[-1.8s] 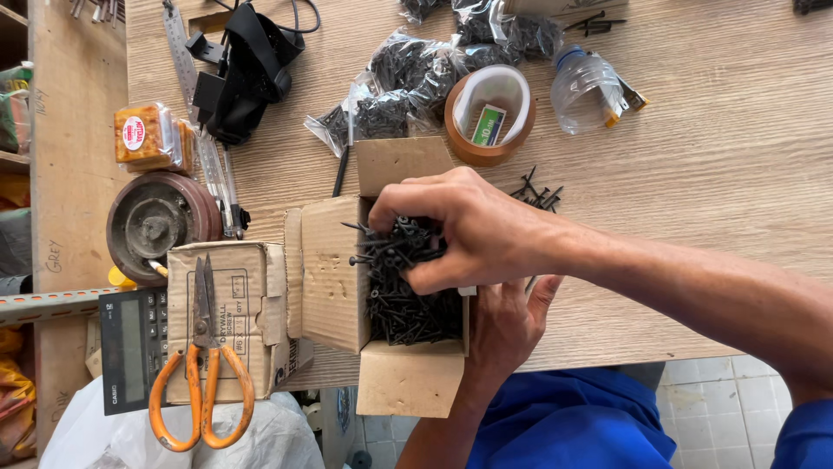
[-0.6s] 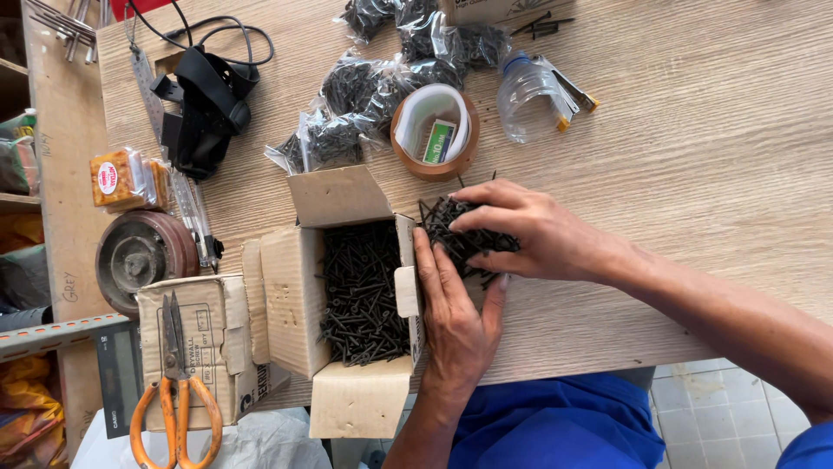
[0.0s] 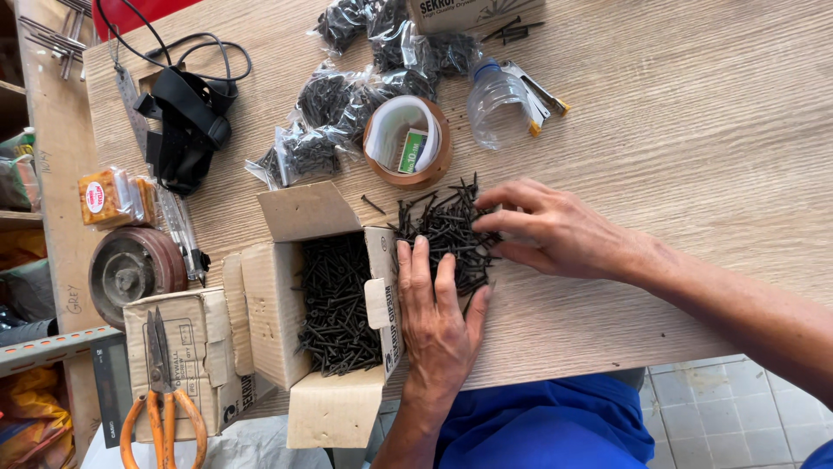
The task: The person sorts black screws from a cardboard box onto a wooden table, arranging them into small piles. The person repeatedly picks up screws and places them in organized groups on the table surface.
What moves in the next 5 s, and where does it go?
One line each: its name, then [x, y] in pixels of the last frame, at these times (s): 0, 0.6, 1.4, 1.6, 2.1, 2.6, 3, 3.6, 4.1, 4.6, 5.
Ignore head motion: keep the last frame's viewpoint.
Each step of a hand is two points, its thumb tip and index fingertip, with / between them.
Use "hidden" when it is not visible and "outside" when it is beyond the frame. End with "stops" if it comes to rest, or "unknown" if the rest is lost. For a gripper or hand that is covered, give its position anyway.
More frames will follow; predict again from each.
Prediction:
small bundle of black screws: hidden hidden [573, 254] [580, 252] [577, 267] [574, 273] [572, 278] stops
left hand: [492, 287]/[452, 254] [505, 284]/[488, 229] [543, 299]/[515, 247] [557, 282]/[574, 256] [566, 279]/[578, 269] [557, 287]/[575, 268] [557, 283]/[573, 272] [561, 281]/[570, 271] [559, 283]/[569, 280] stops
right hand: [492, 245]/[471, 227] [528, 243]/[506, 226] [587, 269]/[574, 236] [602, 260]/[587, 240] [615, 264]/[605, 266] [536, 240]/[535, 235] [541, 230]/[546, 230] [579, 269]/[567, 262] [532, 224]/[532, 217] [500, 203]/[510, 202] [502, 216]/[520, 210]

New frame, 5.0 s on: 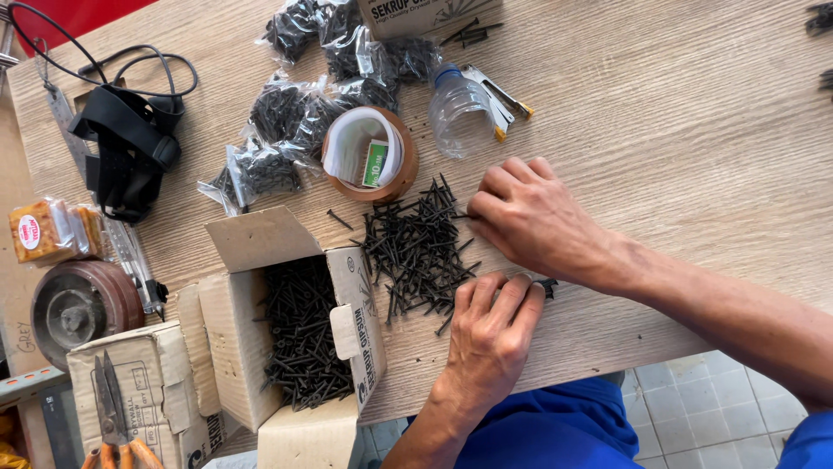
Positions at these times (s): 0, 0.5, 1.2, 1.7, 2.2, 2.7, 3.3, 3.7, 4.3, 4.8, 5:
small bundle of black screws: [540, 287] [538, 287] [540, 286] [538, 285] [538, 284] [537, 279] [550, 278] [668, 158] [705, 20] stops
left hand: [523, 293]/[537, 292] [526, 293]/[537, 290] [527, 294]/[537, 288] [521, 289]/[530, 285] [540, 296]/[518, 264] [541, 295]/[515, 256] [525, 283]/[533, 270] [620, 182]/[646, 161] [676, 46]/[677, 12] [678, 46]/[685, 12] [677, 53]/[679, 8]
right hand: [467, 223]/[485, 216] [504, 205]/[510, 201] [528, 206]/[532, 193] [503, 241]/[503, 234] [554, 253]/[535, 234] [540, 300]/[518, 245] [553, 287]/[538, 270] [653, 184]/[640, 155] [691, 46]/[684, 19] [700, 51]/[680, 20] [703, 55]/[686, 10]

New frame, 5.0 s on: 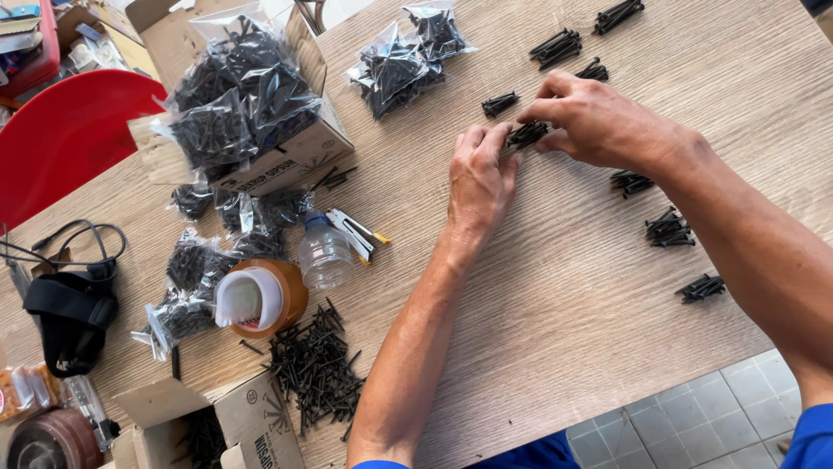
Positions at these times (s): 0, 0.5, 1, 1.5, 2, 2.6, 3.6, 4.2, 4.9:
small bundle of black screws: hidden hidden hidden hidden hidden hidden [449, 349] [469, 347] [429, 393]
left hand: [517, 156]/[508, 121] [502, 200]/[480, 166] [343, 366]/[306, 343] [355, 371]/[338, 341] [384, 383]/[365, 346] [428, 395]/[411, 348] [422, 404]/[420, 391] [435, 419]/[438, 410] [419, 407]/[414, 392]
right hand: [540, 153]/[518, 118] [524, 165]/[504, 117] [354, 341]/[308, 322] [410, 337]/[382, 333] [390, 336]/[372, 323] [443, 343]/[425, 323] [468, 358]/[466, 361] [466, 356]/[465, 341] [444, 398]/[432, 379]

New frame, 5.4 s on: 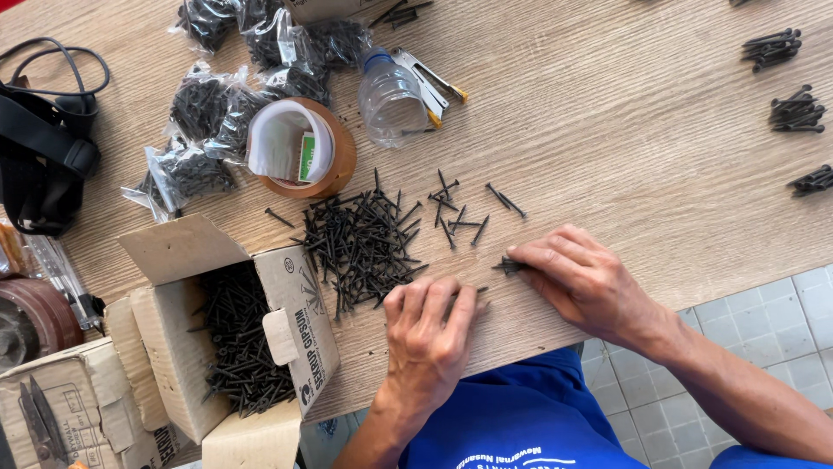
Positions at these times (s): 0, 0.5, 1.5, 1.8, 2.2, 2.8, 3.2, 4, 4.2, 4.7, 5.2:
small bundle of black screws: [509, 266] [483, 289] [492, 294] [493, 295] [493, 295] [492, 294] stops
left hand: [486, 296]/[471, 291] [478, 300]/[471, 274] [486, 299]/[485, 282] stops
right hand: [524, 272]/[511, 252] [496, 292]/[482, 269] [506, 209]/[499, 187] [498, 229]/[455, 218] [501, 232]/[504, 221] [503, 226]/[487, 190] [513, 250]/[476, 237] [502, 304]/[489, 270] [505, 298]/[486, 266] [503, 309]/[491, 282] [501, 304]/[489, 275]

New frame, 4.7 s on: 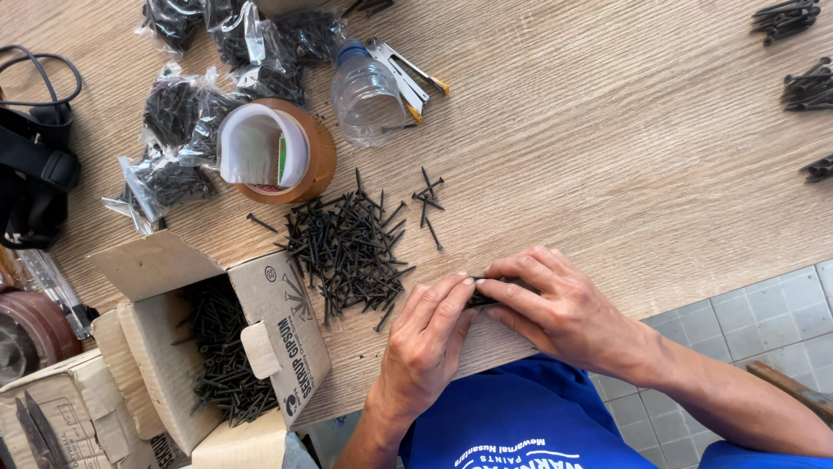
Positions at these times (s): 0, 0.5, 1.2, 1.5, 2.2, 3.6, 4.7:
small bundle of black screws: [482, 292] [482, 289] [542, 249] [642, 144] outside hidden [667, 9]
left hand: [470, 306]/[470, 281] [470, 307]/[468, 280] [509, 278]/[519, 258] [596, 169]/[612, 148] [654, 44]/outside [546, 197]/[546, 171] [459, 283]/[468, 269]
right hand: [491, 311]/[478, 283] [489, 305]/[476, 276] [532, 263]/[519, 245] [624, 170]/[608, 155] [663, 34]/[661, 19] [635, 74]/[628, 28] [473, 239]/[459, 232]

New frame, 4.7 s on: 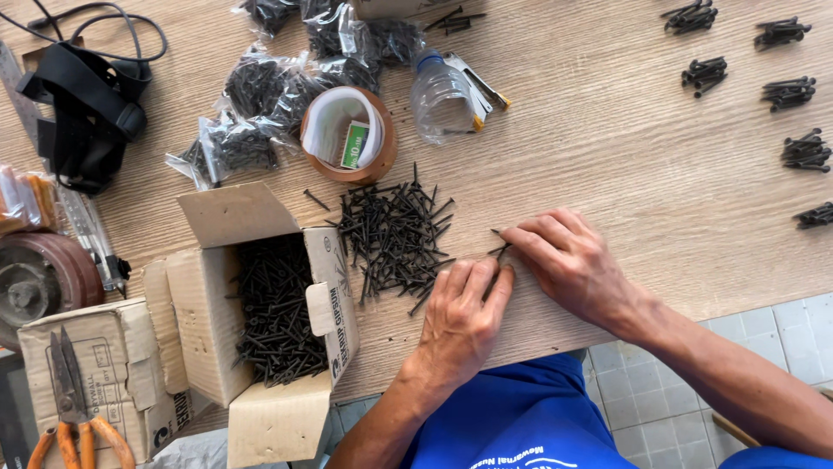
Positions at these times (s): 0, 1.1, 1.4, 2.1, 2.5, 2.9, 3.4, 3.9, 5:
small bundle of black screws: [500, 249] [519, 275] [520, 271] [512, 272] [521, 289] [508, 292] stops
few loose black screws: hidden hidden hidden hidden hidden hidden [454, 222] [497, 229] [502, 225]
left hand: [502, 279]/[512, 268] [520, 293]/[509, 285] [476, 285]/[488, 272] [499, 294]/[509, 284] [502, 291]/[519, 274] [495, 300]/[503, 299] [488, 303]/[504, 298] [491, 302]/[505, 296] [494, 305]/[505, 298]
right hand: [512, 245]/[502, 236] [530, 296]/[521, 268] [513, 286]/[517, 254] [517, 282]/[523, 279] [539, 299]/[527, 266] [525, 282]/[502, 260] [459, 228]/[457, 219] [503, 241]/[503, 213] [532, 255]/[524, 250]

